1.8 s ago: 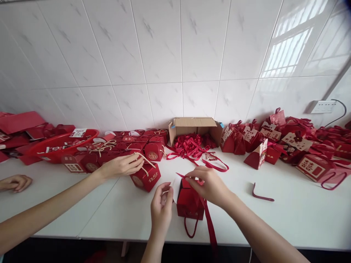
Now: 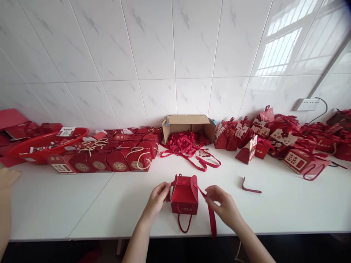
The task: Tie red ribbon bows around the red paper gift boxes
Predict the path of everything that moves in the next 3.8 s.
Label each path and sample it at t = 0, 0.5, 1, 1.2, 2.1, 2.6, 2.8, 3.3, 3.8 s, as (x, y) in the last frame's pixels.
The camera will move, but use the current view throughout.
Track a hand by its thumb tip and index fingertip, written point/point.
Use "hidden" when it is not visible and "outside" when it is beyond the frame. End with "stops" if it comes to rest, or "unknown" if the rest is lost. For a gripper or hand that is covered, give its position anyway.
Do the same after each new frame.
red satin ribbon: (204, 195) (202, 184) (191, 181) (188, 183) (185, 182) (197, 179) (198, 177) (196, 170) (196, 169)
left hand: (171, 183)/(170, 193) (168, 200)/(169, 199) (162, 185)/(164, 178) (160, 179)/(163, 175) (152, 185)/(158, 181) (145, 174)/(145, 174) (153, 159)/(153, 158) (170, 147)/(170, 142) (171, 145)/(172, 141)
right hand: (207, 195)/(206, 192) (207, 201)/(204, 198) (211, 180)/(207, 177) (209, 180)/(209, 182) (219, 176)/(218, 174) (225, 170)/(223, 169) (220, 157)/(217, 154) (201, 144)/(198, 151) (201, 142)/(199, 151)

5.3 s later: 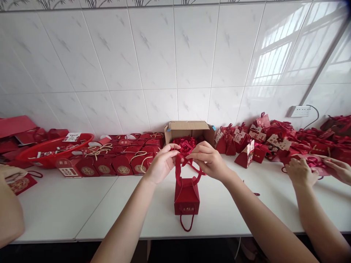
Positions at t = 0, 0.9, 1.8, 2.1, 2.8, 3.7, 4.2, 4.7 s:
red gift box with red cord handles: (186, 197) (186, 197) (186, 197) (186, 197) (196, 200) (196, 202) (195, 198) (194, 201)
red satin ribbon: (184, 162) (190, 189) (191, 189) (192, 192) (199, 190) (198, 187) (195, 187) (193, 191)
left hand: (178, 152)/(180, 149) (163, 187)/(162, 182) (184, 192)/(178, 191) (181, 194)/(175, 191) (199, 195)/(198, 190) (193, 181)/(193, 175) (183, 187)/(180, 181) (184, 189)/(178, 201)
right hand: (194, 158)/(185, 160) (227, 181)/(225, 177) (202, 185)/(211, 195) (208, 182)/(209, 199) (213, 190)/(216, 193) (201, 185)/(202, 188) (196, 188)/(194, 190) (195, 190)/(193, 194)

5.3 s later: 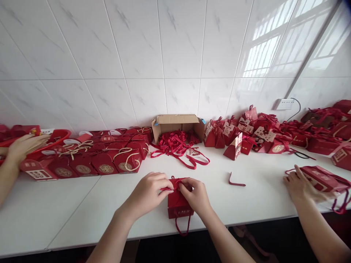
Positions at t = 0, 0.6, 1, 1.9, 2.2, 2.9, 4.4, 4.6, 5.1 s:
red gift box with red cord handles: (180, 199) (179, 201) (178, 203) (177, 202) (177, 203) (177, 210) stops
red satin ribbon: (178, 186) (181, 182) (179, 183) (177, 184) (175, 185) (178, 198) (179, 204) stops
left hand: (170, 189)/(172, 193) (181, 173)/(181, 170) (174, 186)/(174, 189) (172, 187)/(173, 189) (171, 186)/(172, 183) (171, 191)/(175, 193) (170, 199)/(170, 198) (171, 200)/(172, 202) (168, 207)/(168, 202)
right hand: (180, 184)/(177, 187) (179, 185)/(183, 197) (180, 183)/(186, 183) (178, 187)/(178, 195) (178, 185)/(176, 193) (187, 203)/(183, 194) (182, 197)/(170, 202) (183, 198)/(172, 204) (184, 199)/(172, 207)

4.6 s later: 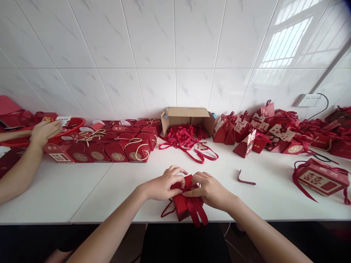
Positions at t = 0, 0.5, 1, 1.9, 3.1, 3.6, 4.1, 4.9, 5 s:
left hand: (180, 191)/(181, 192) (178, 197)/(178, 192) (182, 202)/(178, 197) (176, 188)/(179, 195) (190, 188)/(186, 193) (189, 188)/(180, 190) (188, 191)/(183, 192) (188, 194)/(186, 195) (188, 195)/(186, 196)
right hand: (193, 190)/(181, 194) (193, 191)/(182, 197) (193, 193)/(183, 198) (194, 194)/(184, 198) (196, 187)/(192, 183) (198, 182)/(195, 185) (206, 178)/(202, 184) (192, 191)/(193, 195) (190, 190)/(195, 194)

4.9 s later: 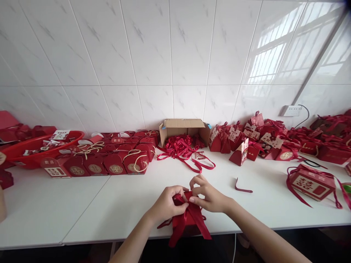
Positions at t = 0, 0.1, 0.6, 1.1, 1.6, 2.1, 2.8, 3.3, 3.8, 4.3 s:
red gift box with red cord handles: (186, 215) (187, 213) (185, 217) (184, 220) (176, 221) (180, 214) (185, 215) (186, 212) (192, 212) (284, 155)
red satin ribbon: (188, 205) (187, 203) (186, 204) (187, 203) (184, 203) (184, 202) (187, 202) (289, 148) stops
left hand: (187, 203)/(185, 204) (187, 204)/(185, 205) (186, 202)/(182, 199) (190, 203)/(182, 201) (188, 202)/(182, 201) (187, 201)/(180, 201) (188, 202)/(183, 201) (174, 192)/(179, 202) (174, 190)/(181, 190) (167, 204)/(168, 194)
right hand: (190, 200)/(192, 204) (189, 199)/(193, 203) (193, 203)/(193, 200) (188, 196)/(196, 197) (187, 194)/(190, 200) (194, 185)/(198, 194) (197, 190)/(199, 199) (203, 239)/(196, 184) (198, 236)/(195, 188) (260, 198)/(266, 193)

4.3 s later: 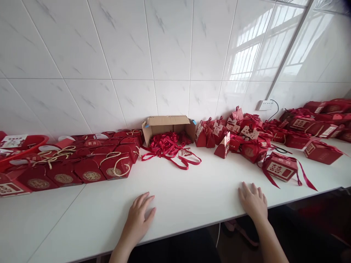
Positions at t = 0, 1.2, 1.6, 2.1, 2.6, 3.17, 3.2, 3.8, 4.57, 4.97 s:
red gift box with gold cord handles: (117, 167) (130, 174) (169, 196) (171, 199) (170, 201) (175, 197) stops
red satin ribbon: (180, 164) (180, 164) (180, 164) (180, 165) (205, 164) (224, 190) (224, 189) (221, 193) (221, 192) (219, 191)
left hand: (152, 208)/(154, 198) (137, 173)/(133, 163) (169, 208)/(170, 192) (155, 198)/(152, 190) (147, 202)/(147, 192) (174, 208)/(166, 197) (173, 209)/(167, 200) (170, 204)/(173, 188) (172, 193)/(178, 194) (170, 182)/(174, 183)
right hand: (241, 187)/(246, 182) (239, 189)/(244, 184) (205, 179)/(204, 174) (186, 163)/(186, 164) (225, 151)/(225, 151) (234, 177)/(232, 179) (227, 178)/(225, 182) (196, 197)/(197, 207) (189, 193)/(189, 201) (186, 189)/(184, 176)

